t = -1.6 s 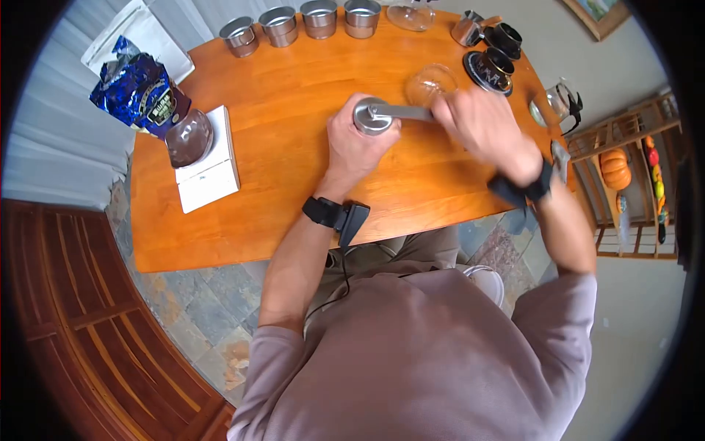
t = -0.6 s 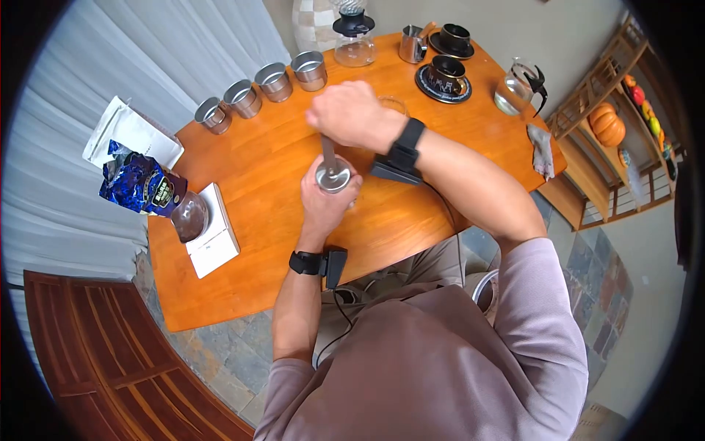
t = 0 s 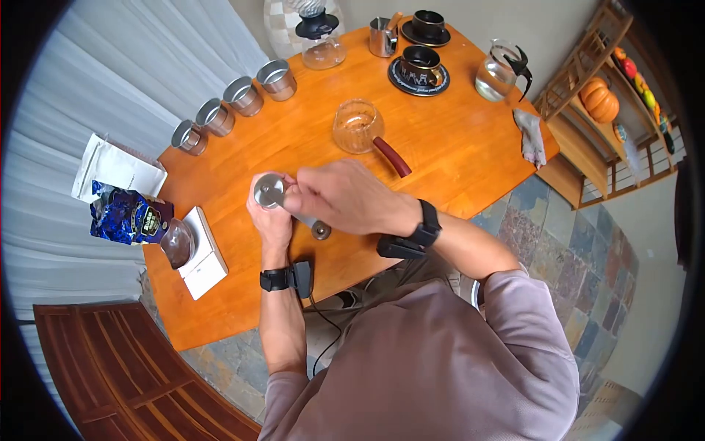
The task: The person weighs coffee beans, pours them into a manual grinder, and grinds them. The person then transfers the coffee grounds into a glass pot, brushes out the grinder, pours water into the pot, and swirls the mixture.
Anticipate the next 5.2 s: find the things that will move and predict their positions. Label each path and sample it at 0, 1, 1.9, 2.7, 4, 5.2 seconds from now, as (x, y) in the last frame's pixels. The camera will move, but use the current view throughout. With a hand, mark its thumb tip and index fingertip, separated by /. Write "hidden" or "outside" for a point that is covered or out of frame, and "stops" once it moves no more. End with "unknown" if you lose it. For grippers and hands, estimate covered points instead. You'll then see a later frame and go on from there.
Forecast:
steel manual coffee grinder: (272, 193) (299, 198) (297, 198) (276, 215) (294, 214) (312, 159)
left hand: (292, 183)/(280, 178) (268, 221)/(260, 212) (308, 111)/(273, 132) (229, 185)/(232, 159) (284, 142)/(278, 133) (366, 168)/(336, 172)
right hand: (291, 205)/(302, 192) (293, 218)/(284, 191) (281, 223)/(287, 207) (287, 231)/(287, 212) (288, 226)/(281, 201) (304, 162)/(302, 160)

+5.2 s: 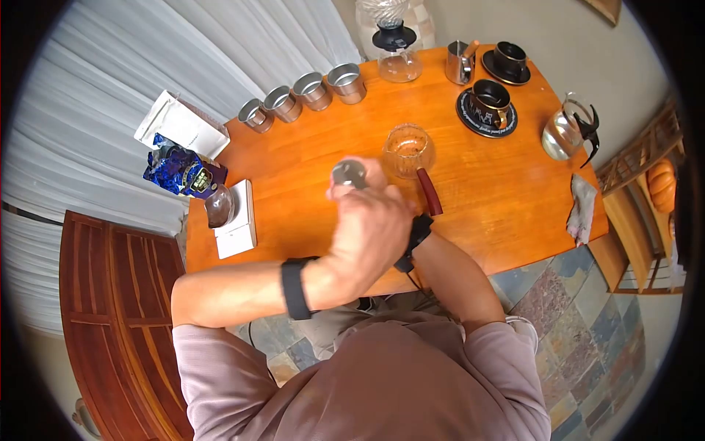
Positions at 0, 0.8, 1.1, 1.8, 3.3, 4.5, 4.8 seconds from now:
steel manual coffee grinder: (349, 175) (340, 187) (330, 196) (340, 199) stops
left hand: (395, 199)/(364, 196) (395, 220)/(365, 222) (285, 184)/(270, 197) (302, 182)/(302, 185) (315, 192)/(313, 193) (315, 190)/(313, 193) (295, 206)/(298, 210)
right hand: (342, 176)/(343, 172) (328, 195)/(329, 192) (316, 213)/(324, 202) (325, 200)/(356, 154) (430, 353)/(445, 347) (466, 318)/(462, 329) (444, 330)/(453, 328)

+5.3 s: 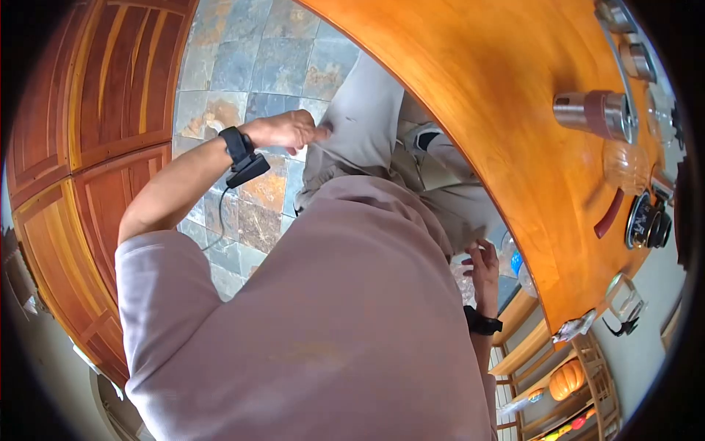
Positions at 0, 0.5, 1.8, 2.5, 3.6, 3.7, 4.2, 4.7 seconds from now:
steel manual coffee grinder: (597, 115) (597, 115) (617, 143) (614, 118) (592, 127) (590, 128) (599, 132) (594, 138)
left hand: (325, 139)/(314, 146) (377, 126)/(371, 134) (614, 177)/(622, 154) (613, 147)/(620, 127) (603, 155)/(603, 145) (587, 168)/(598, 160) (600, 172)/(607, 152) (596, 169)/(604, 153)
right hand: (474, 245)/(476, 240) (461, 259)/(463, 253) (612, 27)/(614, 30) (592, 198)/(604, 172) (566, 58)/(587, 61) (597, 34)/(608, 41) (596, 264)/(603, 253) unknown

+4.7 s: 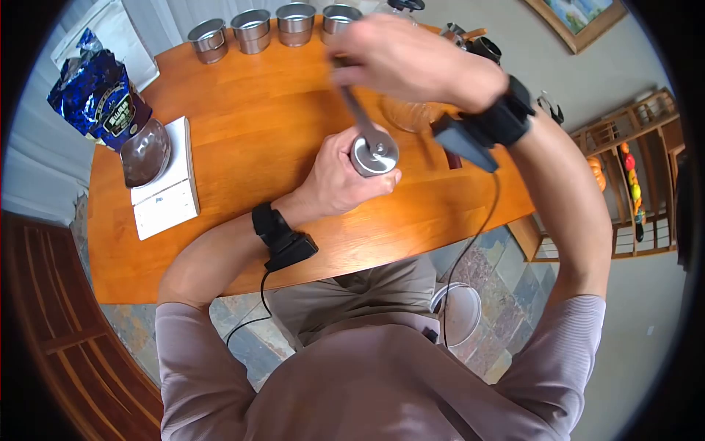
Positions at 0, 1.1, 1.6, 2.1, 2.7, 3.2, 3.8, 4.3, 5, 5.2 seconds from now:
steel manual coffee grinder: (373, 154) (367, 144) (371, 146) (373, 146) (373, 145) (366, 148) (373, 133) (369, 147) stops
left hand: (394, 174)/(385, 156) (390, 167)/(382, 146) (392, 171)/(384, 150) (393, 171)/(385, 151) (391, 170)/(383, 148) (393, 171)/(383, 148) (358, 191)/(350, 173) (387, 169)/(384, 149) stops
right hand: (340, 72)/(344, 57) (428, 189)/(409, 142) (433, 181)/(403, 148) (432, 154)/(401, 130) (441, 158)/(405, 129) (391, 289)/(348, 243) (322, 215)/(282, 190) (425, 111)/(445, 127) (276, 118)/(348, 129) (380, 98)/(428, 116)

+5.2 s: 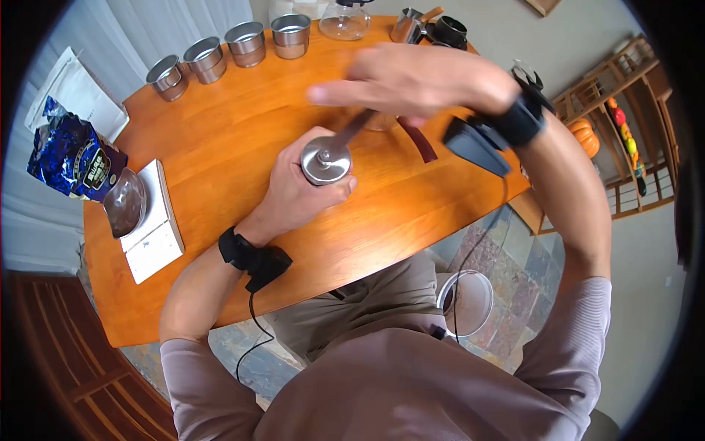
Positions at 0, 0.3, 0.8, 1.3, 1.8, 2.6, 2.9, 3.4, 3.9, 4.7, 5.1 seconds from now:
steel manual coffee grinder: (326, 161) (326, 161) (326, 162) (323, 160) (324, 161) (325, 161) (311, 149) (324, 161) (329, 158) (331, 155) (341, 145)
left hand: (352, 182)/(345, 159) (352, 184)/(346, 158) (350, 182)/(342, 157) (353, 184)/(345, 159) (351, 185)/(343, 162) (352, 185)/(347, 161) (346, 173)/(349, 161) (352, 186)/(344, 163) (353, 184)/(344, 160) (360, 193)/(350, 161) (345, 181)/(330, 170)
right hand: (322, 109)/(385, 113) (381, 279)/(439, 249) (301, 116)/(322, 77) (382, 260)/(335, 188) (432, 241)/(432, 198) (403, 220)/(449, 203) (281, 262)/(314, 232) (386, 243)/(413, 220) (260, 399)/(225, 358) outside outside

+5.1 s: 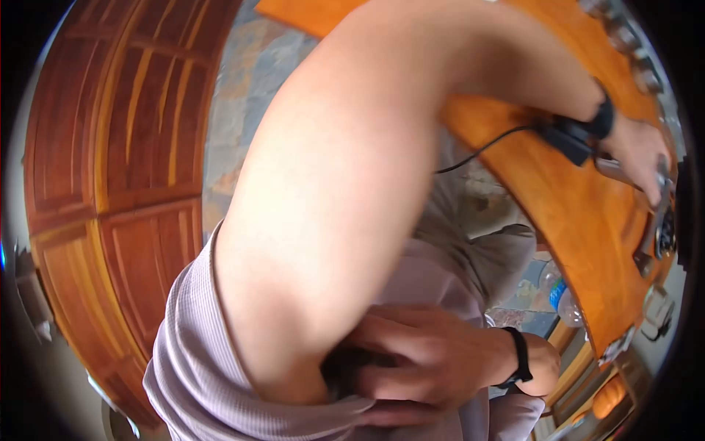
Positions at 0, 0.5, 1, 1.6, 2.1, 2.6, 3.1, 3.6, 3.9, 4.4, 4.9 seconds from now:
steel manual coffee grinder: (644, 176) hidden hidden (660, 181) (651, 171) (652, 168) (651, 169) (655, 178) (655, 207) (642, 211) hidden
left hand: (624, 191)/(619, 171) (594, 206)/(589, 185) (613, 241)/(610, 219) (662, 217)/(665, 195) (649, 204)/(652, 183) (648, 204)/(649, 180) (650, 203)/(653, 179) (645, 210)/(649, 192) (637, 235)/(643, 213) (638, 238)/(644, 217) (645, 216)/(642, 217)
right hand: (361, 410)/(354, 390) (359, 407)/(343, 391) (376, 440)/(371, 419) unknown

